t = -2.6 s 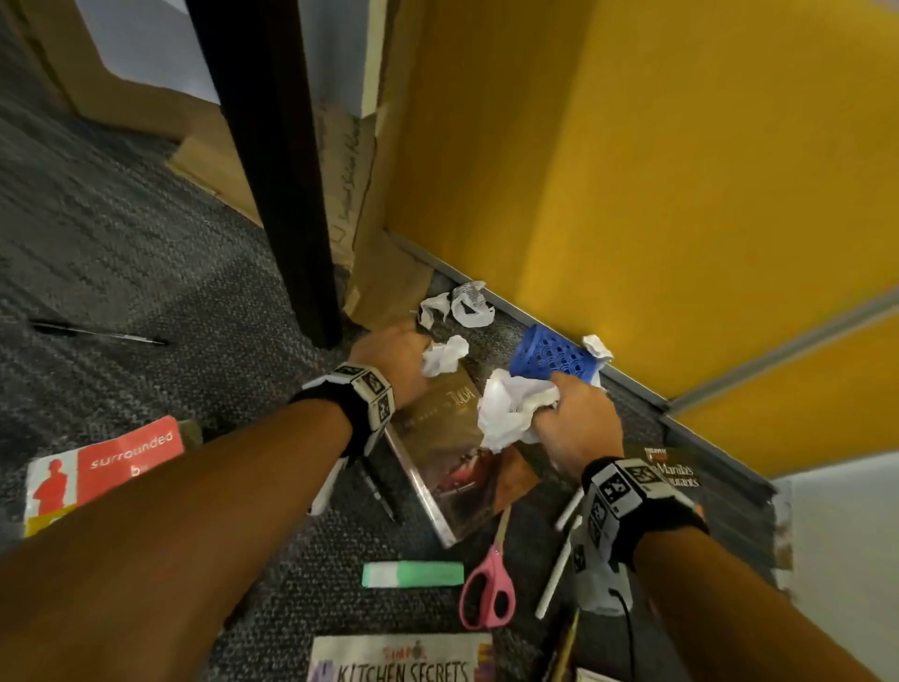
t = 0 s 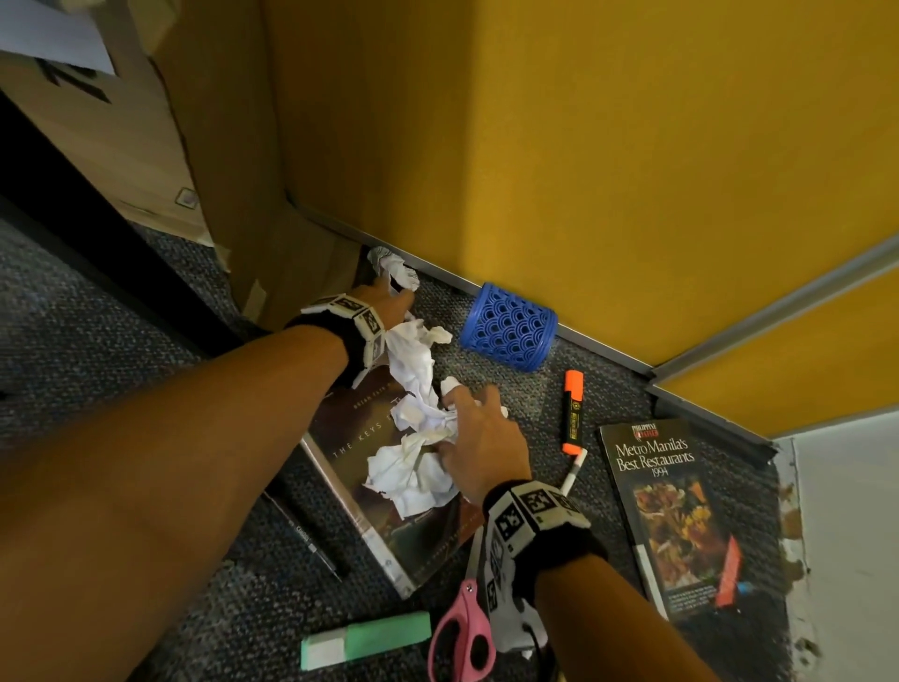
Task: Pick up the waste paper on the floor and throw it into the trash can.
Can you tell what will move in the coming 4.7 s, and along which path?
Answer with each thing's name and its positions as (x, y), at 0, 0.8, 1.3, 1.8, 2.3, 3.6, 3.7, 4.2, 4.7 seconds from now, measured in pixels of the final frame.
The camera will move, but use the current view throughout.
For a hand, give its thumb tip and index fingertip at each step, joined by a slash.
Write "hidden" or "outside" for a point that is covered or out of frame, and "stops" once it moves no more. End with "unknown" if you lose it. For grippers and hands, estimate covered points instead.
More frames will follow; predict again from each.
large crumpled white paper bunch: (413, 447) (417, 449) (451, 431) (529, 452) (502, 461) outside outside hidden hidden
small crumpled white paper wad: (426, 335) (410, 337) (372, 317) (452, 366) (444, 343) outside outside hidden hidden
left hand: (399, 328)/(395, 298) (408, 345)/(408, 329) (345, 329)/(328, 345) (419, 379)/(438, 313) (409, 361)/(412, 323) outside/(326, 637) outside unknown
right hand: (441, 445)/(448, 400) (453, 452)/(451, 413) (479, 444)/(484, 411) (543, 470)/(558, 445) (521, 480)/(536, 457) outside outside unknown

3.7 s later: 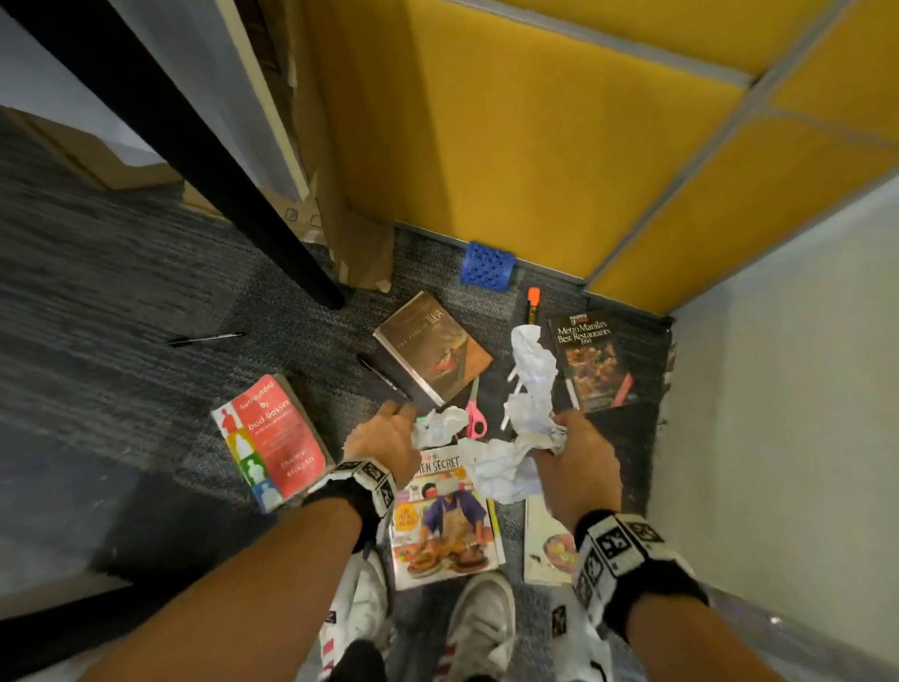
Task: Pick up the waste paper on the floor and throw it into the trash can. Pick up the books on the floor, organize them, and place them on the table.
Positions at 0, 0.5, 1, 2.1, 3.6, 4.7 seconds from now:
large crumpled white paper bunch: (521, 429) (570, 613) outside outside hidden hidden
small crumpled white paper wad: (440, 426) (437, 561) outside hidden hidden hidden
cream A Pinch of Love cookbook: (548, 541) (548, 541) (548, 541) (548, 541) (548, 541) (569, 517)
left hand: (410, 446)/(413, 413) (401, 601)/(397, 529) outside outside outside (435, 491)/(375, 463)
right hand: (536, 447)/(551, 429) (597, 663)/(615, 616) outside outside outside (552, 519)/(627, 513)

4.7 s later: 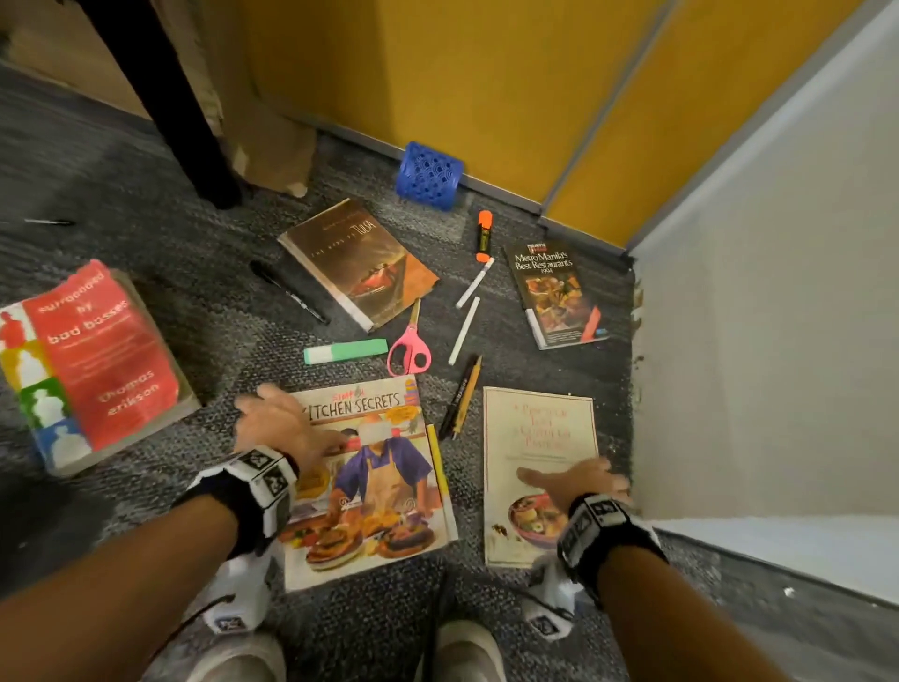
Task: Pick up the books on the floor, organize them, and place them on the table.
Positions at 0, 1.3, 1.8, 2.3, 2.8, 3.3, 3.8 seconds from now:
Kitchen Secrets magazine: (368, 478) hidden hidden (252, 512) (272, 499) hidden hidden
cream A Pinch of Love cookbook: (539, 471) (363, 389) (325, 363) (347, 456) (352, 467) (372, 518) (357, 501)
red Surrounded by Bad Bosses book: (93, 366) (93, 366) (93, 366) (105, 359) (253, 341) (346, 412) (341, 393)
left hand: (357, 436)/(267, 403) (333, 347)/(324, 324) (251, 390)/(214, 338) (136, 388)/(78, 405) (251, 377)/(245, 350) (334, 401)/(257, 395) (333, 388)/(319, 380)
right hand: (519, 471)/(611, 460) (397, 376)/(427, 344) (358, 377)/(352, 344) (375, 415)/(363, 399) (385, 401)/(389, 417) (465, 353)/(457, 373) (523, 301)/(572, 299)

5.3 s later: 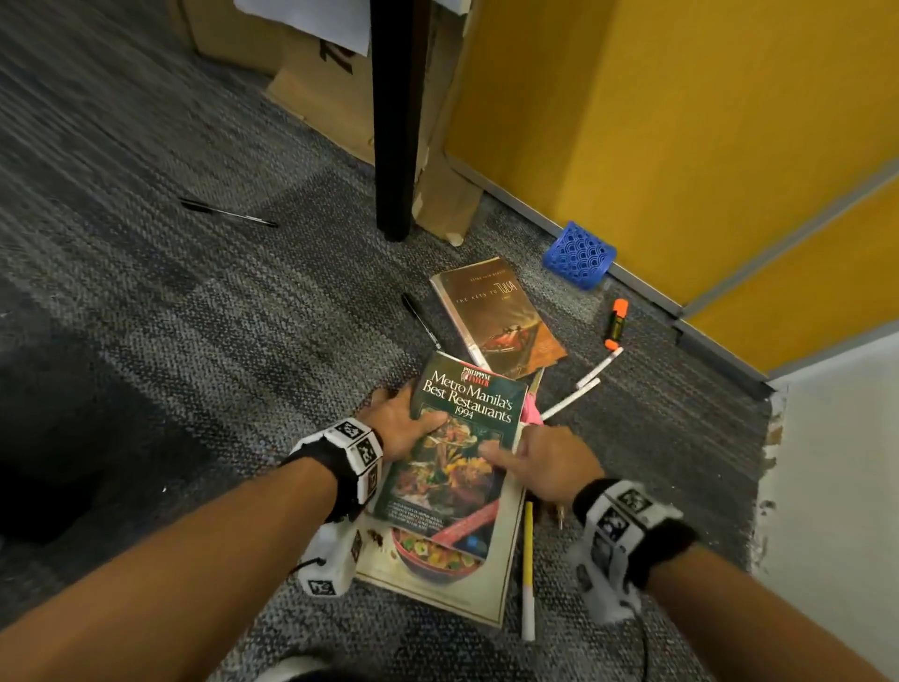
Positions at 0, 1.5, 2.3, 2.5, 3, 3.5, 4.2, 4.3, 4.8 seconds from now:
cream A Pinch of Love cookbook: (438, 574) (433, 569) (438, 569) (435, 567) (451, 585) (480, 630) (463, 328) (459, 362) (481, 358)
red Surrounded by Bad Bosses book: hidden hidden hidden hidden hidden hidden (455, 351) (446, 388) (459, 382)
Metro Manila's Best Restaurants book: (454, 453) (451, 445) (450, 449) (426, 514) hidden hidden (448, 376) (435, 417) (457, 406)
brown The Keys to Tulsa book: (496, 318) (454, 309) (542, 254) (487, 418) (454, 459) (482, 492) (447, 421) (435, 449) (453, 445)
left hand: (446, 414)/(424, 384) (447, 407)/(424, 385) (443, 412)/(420, 388) (424, 384)/(409, 383) (474, 447)/(443, 441) (479, 483)/(465, 477) (406, 459)/(388, 354) (408, 474)/(374, 364) (439, 404)/(409, 357)
right hand: (480, 442)/(532, 466) (491, 329)/(486, 328) (591, 291)/(572, 282) (537, 432)/(519, 423) (460, 493)/(463, 468) (483, 532)/(494, 501) (432, 456)/(476, 413) (432, 473)/(479, 426) (451, 466)/(491, 418)

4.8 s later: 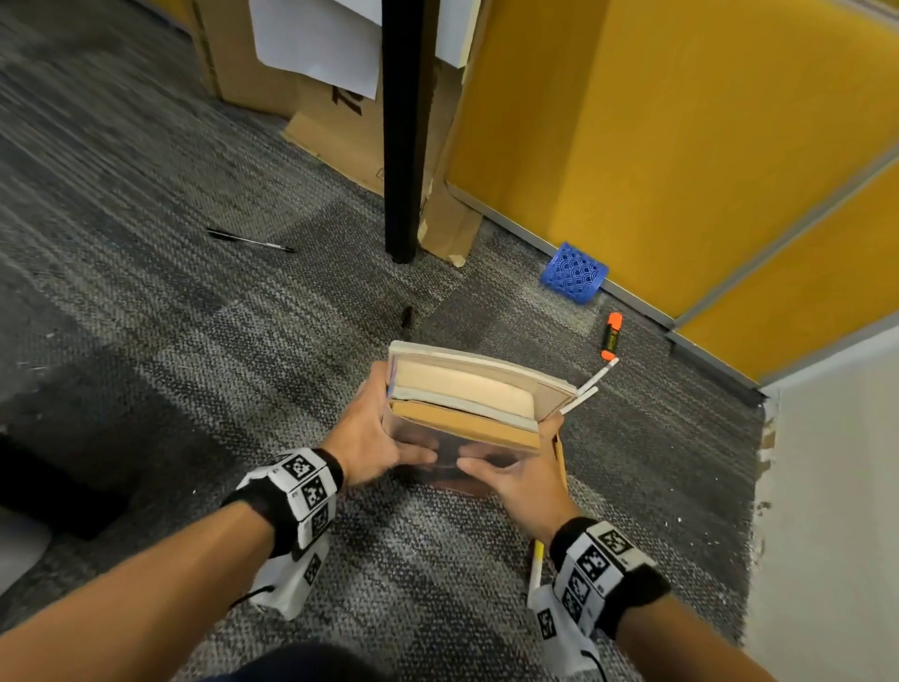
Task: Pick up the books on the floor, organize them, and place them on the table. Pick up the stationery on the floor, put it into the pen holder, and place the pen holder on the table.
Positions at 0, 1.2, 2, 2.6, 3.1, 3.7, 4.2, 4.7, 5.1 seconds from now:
black pen: (406, 322) (406, 322) (406, 322) (406, 322) (406, 322) (406, 322) (406, 322) (406, 322) (407, 347)

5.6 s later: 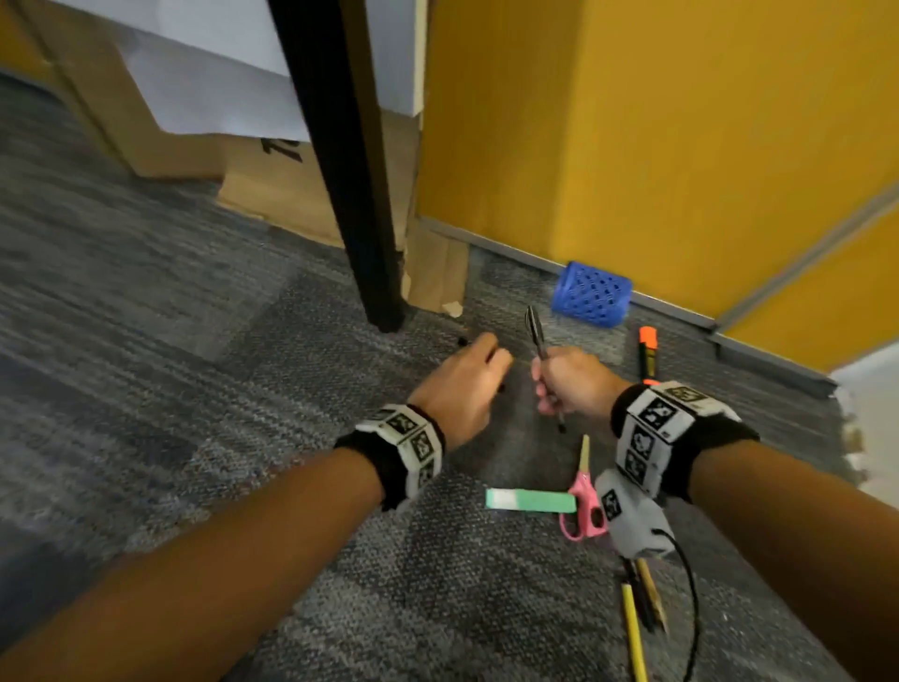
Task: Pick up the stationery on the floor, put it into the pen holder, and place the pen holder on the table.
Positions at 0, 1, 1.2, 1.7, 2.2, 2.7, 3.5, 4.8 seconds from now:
black pen: (544, 359) (684, 549) (659, 563) (672, 574) (759, 525) (659, 557) (751, 518) (739, 424)
slim black pen: (638, 593) (638, 593) (638, 593) (655, 608) (722, 564) hidden hidden hidden
tan wooden pencil: (652, 593) (652, 593) (652, 593) (652, 593) (652, 593) (631, 565) (684, 521) (730, 473)
yellow pen with white cap: (634, 633) (634, 633) (634, 633) (634, 633) (634, 633) (609, 629) (599, 477) hidden
green highlighter: (531, 501) (531, 501) (531, 501) (531, 501) (531, 501) (531, 501) (567, 499) hidden
left hand: (474, 389)/(495, 375) (620, 577)/(639, 567) (622, 567)/(643, 550) (634, 558)/(629, 555) (711, 567)/(652, 558) (570, 552)/(578, 568) (553, 474)/(556, 507) (644, 483)/(618, 473)
right hand: (543, 375)/(532, 379) (676, 579)/(682, 590) (648, 611)/(669, 611) (670, 603)/(677, 616) (729, 534)/(733, 548) (651, 604)/(678, 571) (715, 539)/(721, 550) (705, 441)/(717, 464)

